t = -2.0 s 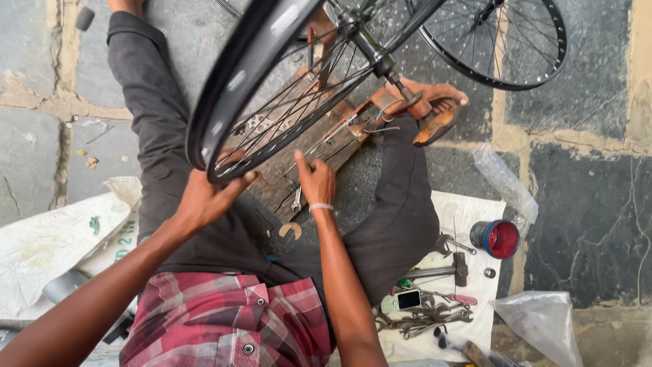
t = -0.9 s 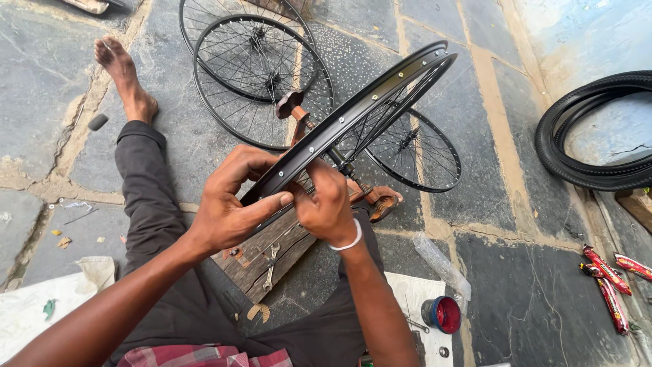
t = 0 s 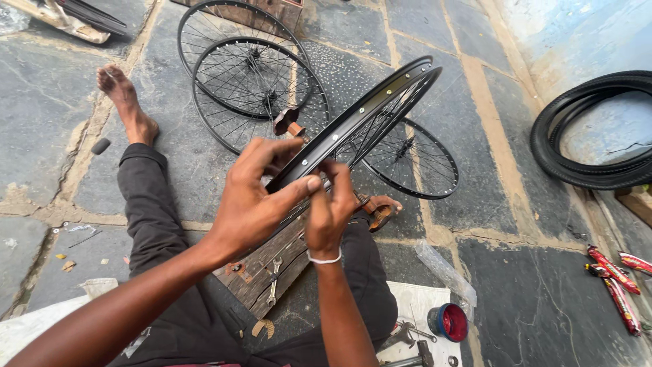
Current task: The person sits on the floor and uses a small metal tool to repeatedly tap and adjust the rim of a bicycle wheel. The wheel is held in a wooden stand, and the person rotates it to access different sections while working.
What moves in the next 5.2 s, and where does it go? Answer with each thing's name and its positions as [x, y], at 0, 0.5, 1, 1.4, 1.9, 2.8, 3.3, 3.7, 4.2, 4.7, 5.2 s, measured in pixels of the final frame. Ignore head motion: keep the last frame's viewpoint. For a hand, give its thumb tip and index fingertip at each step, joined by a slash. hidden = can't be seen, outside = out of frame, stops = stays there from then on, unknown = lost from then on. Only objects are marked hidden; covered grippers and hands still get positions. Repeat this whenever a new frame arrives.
black spoked bicycle wheel: [346, 143] [321, 158] [320, 153] [320, 153] [320, 153] [320, 153] [305, 147] [311, 151] [281, 126] [283, 132] [299, 156]
small round metal spoke key: [325, 180] [311, 257] [273, 273] [264, 283] [264, 283] [241, 272] [224, 264] [225, 262] [229, 260] [219, 250] [229, 260]
left hand: [314, 183]/[300, 143] [199, 214]/[213, 206] [244, 217]/[238, 218] [256, 220]/[232, 229] [253, 219]/[236, 226] [255, 216]/[240, 222] [258, 215]/[239, 224] [258, 215]/[239, 224] [255, 215]/[242, 221] stops
right hand: [320, 175]/[319, 163] [310, 258]/[309, 258] [276, 271]/[274, 273] [273, 275]/[270, 276] [272, 276]/[269, 278] [258, 246]/[273, 234] [212, 248]/[218, 238] [222, 252]/[226, 243] [208, 243]/[227, 257] [204, 234]/[223, 248] [225, 251]/[230, 247]

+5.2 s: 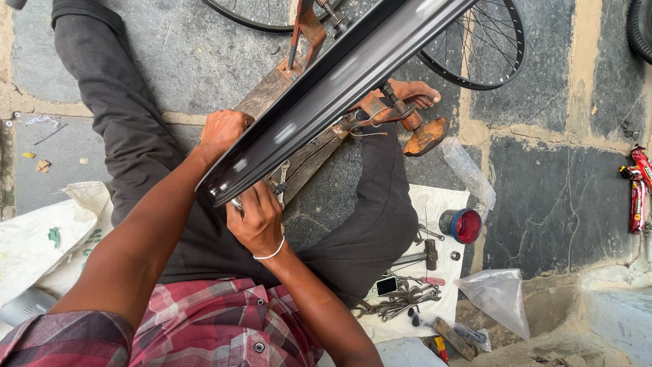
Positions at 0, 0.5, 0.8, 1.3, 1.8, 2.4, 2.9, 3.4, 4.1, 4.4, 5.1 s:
black spoked bicycle wheel: [341, 82] [336, 78] [332, 67] [405, 30] [391, 63] [401, 64] [415, 50] [387, 39] [389, 42] stops
small round metal spoke key: [237, 204] [240, 204] [293, 181] [354, 136] [369, 148] hidden hidden [387, 129] hidden hidden hidden
left hand: [259, 128]/[249, 133] [255, 125]/[249, 124] [238, 143]/[242, 143] [315, 175]/[307, 132] [353, 180]/[348, 113] [367, 198]/[365, 131] [351, 184]/[351, 106] [365, 163]/[365, 78] [356, 176]/[351, 99] [356, 175]/[349, 86] [349, 187]/[347, 115]
right hand: [232, 191]/[237, 188] [231, 196]/[242, 199] [278, 191]/[284, 184] [337, 143]/[360, 119] [359, 158]/[360, 114] [363, 144]/[385, 119] [379, 123]/[378, 114] [377, 144]/[377, 82] [360, 142]/[365, 107] [363, 153]/[374, 105] [346, 149]/[349, 98]

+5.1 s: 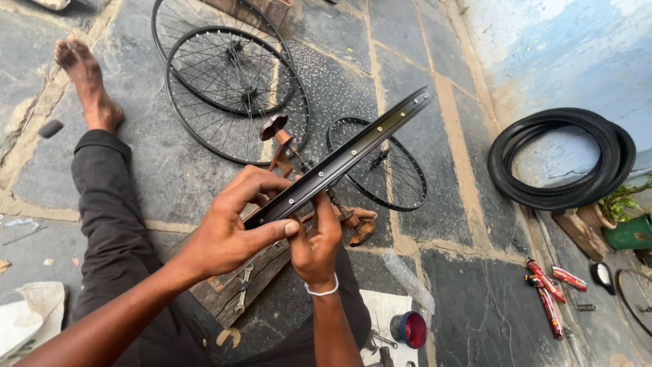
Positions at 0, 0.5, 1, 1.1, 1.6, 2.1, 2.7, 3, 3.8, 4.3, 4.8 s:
black spoked bicycle wheel: [326, 171] [332, 175] [323, 168] [326, 167] [314, 180] [296, 174] [289, 183] [287, 201] [263, 181] stops
left hand: [294, 228]/[292, 189] [296, 231]/[296, 193] [299, 223]/[298, 182] [301, 220]/[298, 179] [321, 208]/[317, 169] [260, 189]/[266, 189] [223, 207]/[239, 221] [318, 184]/[321, 156] [120, 280]/[117, 293] [128, 307]/[110, 318] [128, 345]/[107, 352]
right hand: [293, 211]/[294, 184] [305, 215]/[292, 196] [290, 191]/[311, 182] [293, 194]/[314, 181] [336, 183]/[319, 173] [299, 199]/[291, 188] [247, 251]/[248, 232] [317, 213]/[316, 205] [240, 267]/[250, 290] [237, 255]/[244, 277] [239, 247]/[245, 270]

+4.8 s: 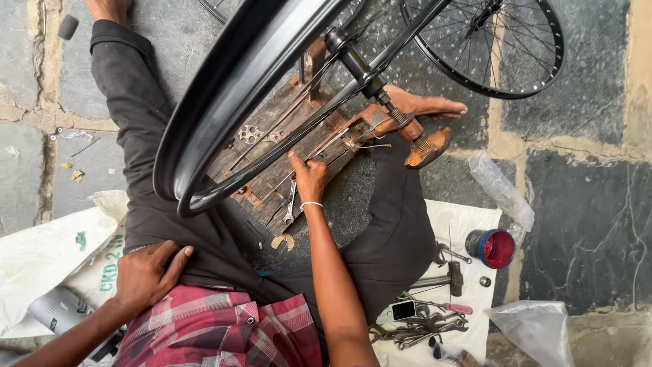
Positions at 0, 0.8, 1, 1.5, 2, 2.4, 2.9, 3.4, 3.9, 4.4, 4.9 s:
black spoked bicycle wheel: [311, 71] [311, 71] [311, 71] [311, 71] [316, 60] [315, 64] [319, 61] [310, 64] [315, 62] [319, 59] [315, 64]
left hand: [188, 252]/[174, 255] [188, 252]/[175, 255] [188, 252]/[175, 255] [188, 252]/[173, 258] [224, 207]/[214, 177] [224, 196]/[215, 180] [223, 113]/[190, 32] [220, 203]/[203, 174] [219, 198]/[210, 183] [231, 172]/[181, 117] [225, 203]/[210, 175]

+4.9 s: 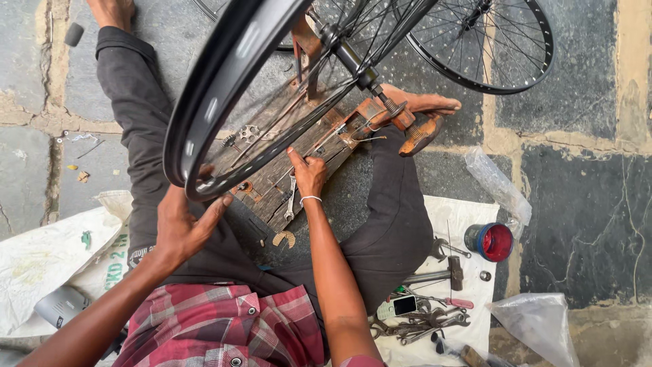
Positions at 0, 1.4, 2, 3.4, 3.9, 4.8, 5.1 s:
black spoked bicycle wheel: [311, 63] [357, 47] [343, 55] [363, 38] [329, 35] [401, 69] [401, 69]
small round metal spoke key: hidden hidden [265, 210] hidden [339, 193] [312, 201] [310, 204]
left hand: [225, 198]/[210, 171] [252, 177]/[227, 97] [245, 166]/[242, 175] outside [205, 142]/[221, 140] [285, 136]/[267, 143] [286, 136]/[273, 138]
right hand: [290, 149]/[300, 174] [285, 129]/[279, 105] [253, 209]/[261, 190] [381, 29]/[371, 6] [343, 191]/[338, 191] [317, 197]/[313, 202] [316, 198]/[313, 201]

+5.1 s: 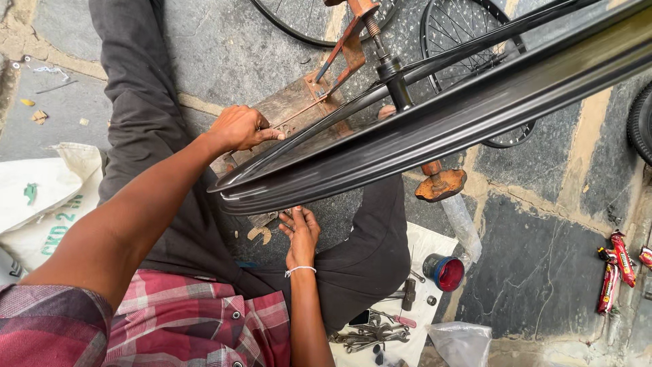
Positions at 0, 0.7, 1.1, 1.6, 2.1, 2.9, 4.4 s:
right hand: [297, 207]/[292, 209] [297, 205]/[292, 208] [297, 207]/[292, 210] [264, 213]/[257, 212] [210, 207]/[235, 195] [233, 190]/[240, 185] [240, 193]/[243, 191]

